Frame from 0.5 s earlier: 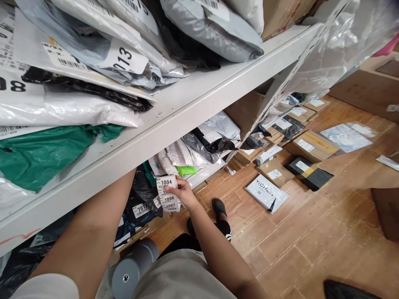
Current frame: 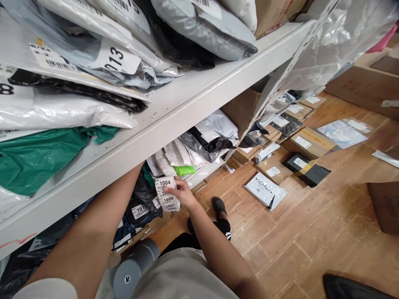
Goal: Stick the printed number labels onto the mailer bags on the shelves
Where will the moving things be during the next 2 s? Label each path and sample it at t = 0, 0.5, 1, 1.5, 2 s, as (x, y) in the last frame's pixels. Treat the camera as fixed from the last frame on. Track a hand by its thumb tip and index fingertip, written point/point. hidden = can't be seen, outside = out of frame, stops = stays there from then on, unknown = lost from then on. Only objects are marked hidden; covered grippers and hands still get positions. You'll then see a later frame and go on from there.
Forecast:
strip of white number labels: (167, 194) (178, 194) (168, 193) (171, 196) hidden
right hand: (163, 189)/(164, 187) (177, 185)/(175, 183) (165, 173)/(167, 180) (167, 171)/(170, 181) unknown

